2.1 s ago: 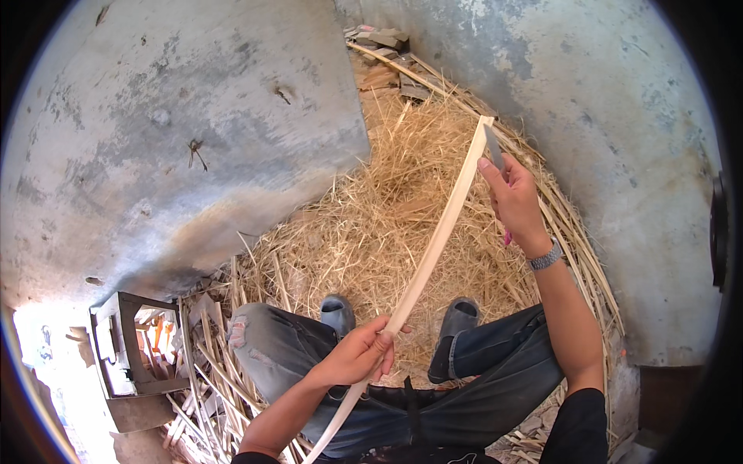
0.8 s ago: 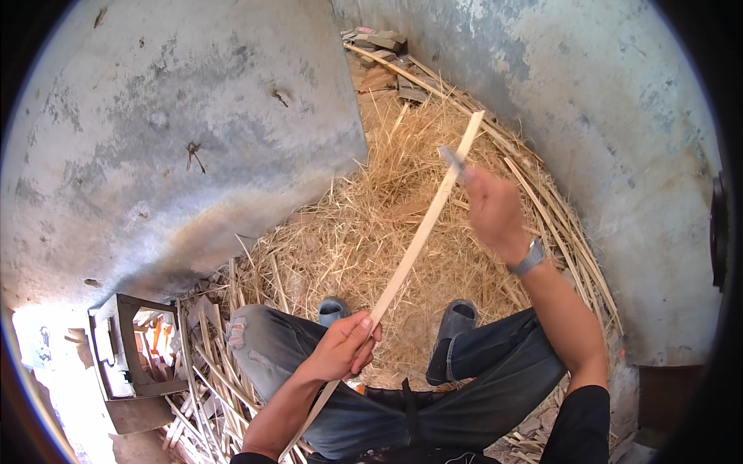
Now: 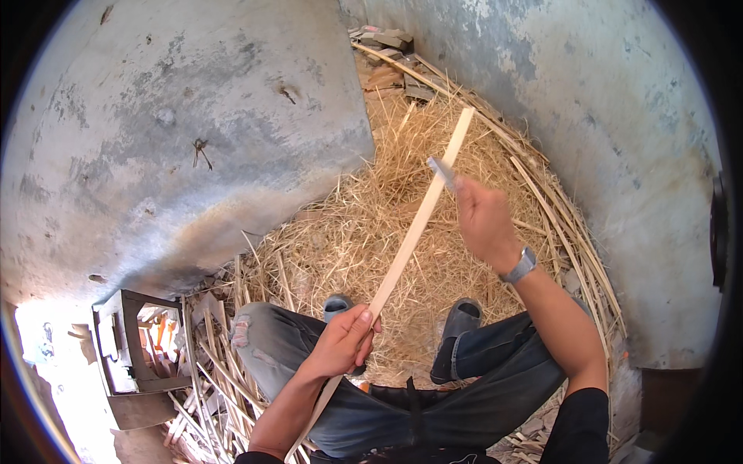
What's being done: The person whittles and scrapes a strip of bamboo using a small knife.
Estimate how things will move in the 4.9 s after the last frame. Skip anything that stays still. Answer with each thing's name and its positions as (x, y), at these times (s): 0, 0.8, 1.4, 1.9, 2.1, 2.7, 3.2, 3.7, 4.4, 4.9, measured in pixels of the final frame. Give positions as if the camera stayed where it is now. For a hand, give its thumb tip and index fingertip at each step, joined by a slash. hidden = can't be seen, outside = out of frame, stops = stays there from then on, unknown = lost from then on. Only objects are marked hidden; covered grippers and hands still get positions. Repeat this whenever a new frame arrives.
long pale bamboo strip: (398, 266) (381, 269) (395, 267) (392, 266) (379, 259) (382, 267) (386, 266) (418, 255) (387, 261) (383, 259)
small knife with pink handle: (447, 177) (392, 256) (441, 177) (440, 186) (383, 277) (407, 223) (419, 230) (459, 176) (395, 250) (400, 241)
left hand: (365, 311)/(379, 329) (362, 306)/(372, 321) (368, 309)/(377, 321) (370, 306)/(380, 318) (364, 304)/(374, 314) (369, 308)/(380, 305) (379, 311)/(387, 303) (389, 320)/(393, 305) (372, 312)/(378, 294) (367, 312)/(369, 292)
right hand: (451, 190)/(457, 209) (408, 255)/(419, 267) (446, 188)/(450, 206) (447, 194)/(452, 207) (402, 273)/(414, 280) (416, 228)/(427, 241) (411, 244)/(416, 248) (461, 188)/(468, 203) (408, 257)/(421, 269) (411, 245)/(424, 255)

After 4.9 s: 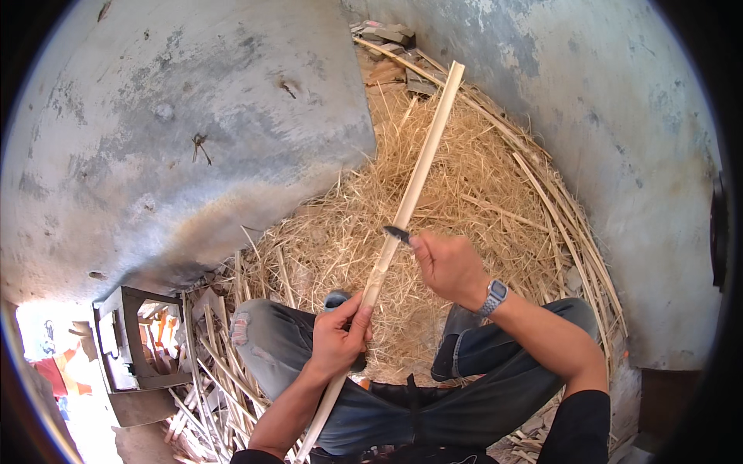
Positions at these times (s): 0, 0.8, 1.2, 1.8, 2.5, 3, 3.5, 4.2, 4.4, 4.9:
long pale bamboo strip: (385, 255) (379, 246) (396, 254) (392, 253) (407, 252) (389, 253) (399, 252) (390, 249) (395, 254) (390, 250)
small knife with pink handle: (403, 237) (410, 236) (411, 249) (418, 229) (456, 187) (409, 247) (439, 199) (408, 244) (418, 254) (420, 262)
right hand: (414, 241)/(426, 252) (413, 250)/(425, 266) (402, 265)/(413, 266) (429, 236)/(431, 240) (462, 190)/(478, 215) (416, 251)/(434, 264) (447, 201)/(454, 224) (413, 250)/(427, 266) (403, 267)/(419, 272) (414, 277)/(421, 275)

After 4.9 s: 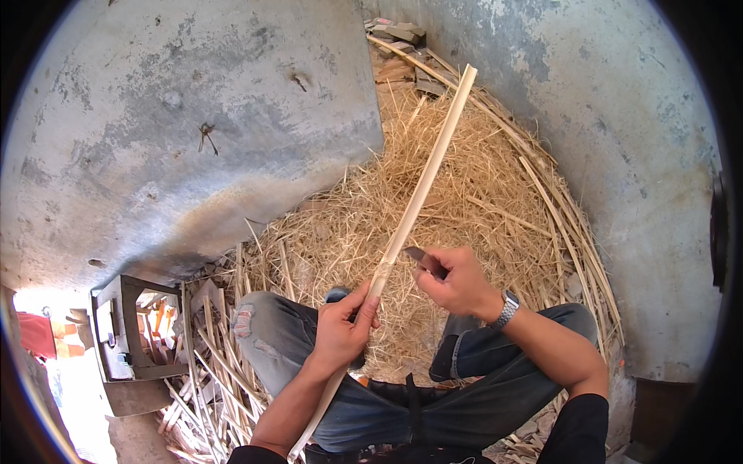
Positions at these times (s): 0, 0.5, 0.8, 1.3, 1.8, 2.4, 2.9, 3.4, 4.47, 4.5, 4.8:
long pale bamboo strip: (395, 248) (403, 254) (394, 250) (424, 255) (413, 248) (402, 247) (406, 252) (403, 248) (382, 249) (375, 245) (400, 247)
small knife with pink handle: (425, 261) (418, 263) (407, 281) (479, 172) (405, 261) (413, 252) (432, 215) (433, 209) (394, 345) (388, 362) (444, 252)
left hand: (377, 301)/(375, 283) (383, 306)/(381, 288) (375, 301)/(378, 282) (381, 309)/(401, 302) (374, 303)/(395, 297) (371, 300)/(392, 292) (373, 301)/(396, 294) (371, 296)/(395, 290) (375, 294)/(378, 275) (371, 290)/(375, 271) (373, 298)/(378, 280)
right hand: (419, 277)/(426, 275) (406, 272)/(422, 277) (406, 292)/(416, 292) (482, 176)/(486, 202) (416, 261)/(425, 273) (427, 251)/(438, 263) (435, 226)/(439, 238) (440, 217)/(445, 236) (405, 323)/(410, 323) (403, 335)/(408, 335) (411, 268)/(426, 265)

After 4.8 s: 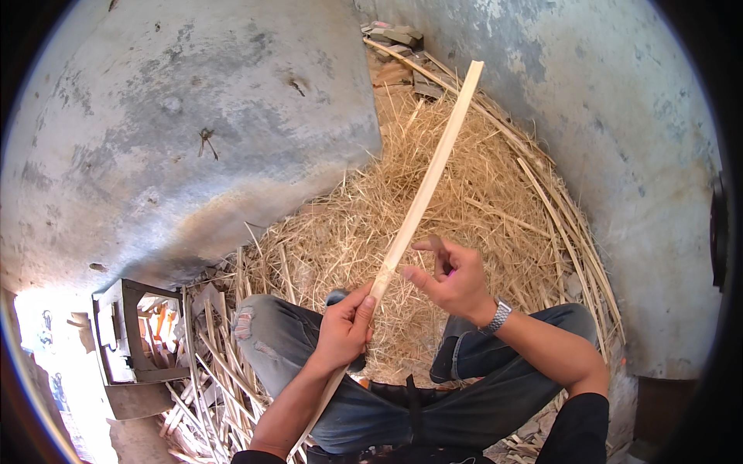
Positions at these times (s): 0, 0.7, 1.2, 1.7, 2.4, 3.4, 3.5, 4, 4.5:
long pale bamboo strip: (398, 248) (436, 253) (434, 266) (426, 270) (409, 262) (423, 261) (424, 261) (405, 262) (401, 260)
small knife with pink handle: (441, 253) (527, 164) (511, 176) (490, 170) (445, 218) (498, 154) (500, 157) (444, 203) (414, 250)
left hand: (372, 300)/(377, 281) (388, 320)/(395, 300) (394, 329)/(404, 308) (391, 335)/(396, 304) (378, 322)/(387, 298) (395, 326)/(393, 292) (395, 327)/(394, 293) (384, 322)/(383, 292) (383, 316)/(385, 291)
right hand: (409, 270)/(424, 266) (502, 157)/(498, 171) (494, 174)/(492, 194) (498, 170)/(498, 198) (454, 217)/(452, 235) (507, 157)/(510, 180) (507, 158)/(511, 180) (452, 207)/(461, 225) (423, 257)/(434, 267)

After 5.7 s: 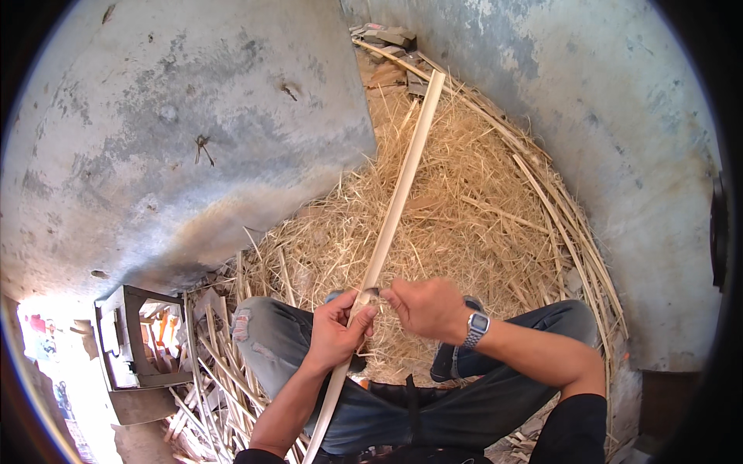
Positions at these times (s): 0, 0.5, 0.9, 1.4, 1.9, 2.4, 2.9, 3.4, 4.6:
long pale bamboo strip: (380, 255) (383, 253) (379, 263) (382, 262) (378, 254) (390, 260) (358, 252) (397, 255) (400, 267)
small knife with pink handle: (376, 292) (387, 263) (390, 256) (406, 227) (408, 258) (389, 288) (383, 324) (401, 279) (432, 234)
left hand: (377, 306)/(378, 298) (375, 308)/(377, 290) (366, 303)/(379, 288) (355, 298)/(381, 281) (365, 300)/(367, 271) (379, 305)/(379, 282) (351, 290)/(349, 264) (372, 306)/(381, 281) (367, 302)/(378, 296)
right hand: (387, 293)/(402, 296) (392, 271)/(409, 280) (395, 265)/(412, 274) (408, 240)/(420, 250) (396, 267)/(407, 278) (383, 300)/(394, 301) (390, 347)/(397, 338) (383, 297)/(395, 297) (413, 250)/(420, 260)

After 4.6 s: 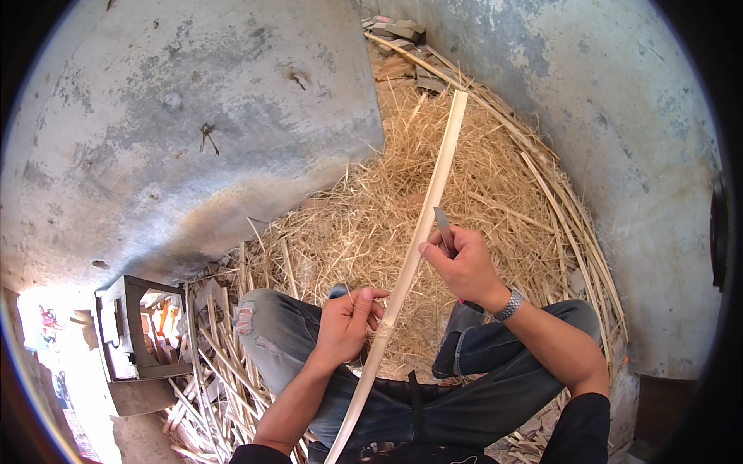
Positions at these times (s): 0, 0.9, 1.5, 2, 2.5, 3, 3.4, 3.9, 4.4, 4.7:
long pale bamboo strip: (411, 262) (400, 262) (407, 265) (410, 267) (402, 265) (391, 259) (400, 261) (382, 259) (397, 260) (402, 268)
small knife with pink handle: (445, 230) (418, 234) (439, 212) (450, 204) (424, 238) (386, 304) (426, 227) (388, 284) (452, 205) (429, 228)
left hand: (376, 297)/(387, 291) (389, 306)/(396, 285) (387, 307)/(395, 285) (389, 308)/(394, 286) (383, 309)/(387, 288) (383, 300)/(384, 278) (387, 304)/(388, 281) (363, 287)/(381, 282) (374, 294)/(396, 294) (381, 299)/(394, 287)
right hand: (425, 246)/(431, 256) (424, 243)/(429, 256) (445, 221)/(449, 231) (456, 208)/(464, 221) (429, 244)/(442, 255) (390, 311)/(403, 309) (431, 233)/(442, 245) (394, 290)/(407, 294) (455, 208)/(458, 227) (433, 232)/(444, 247)

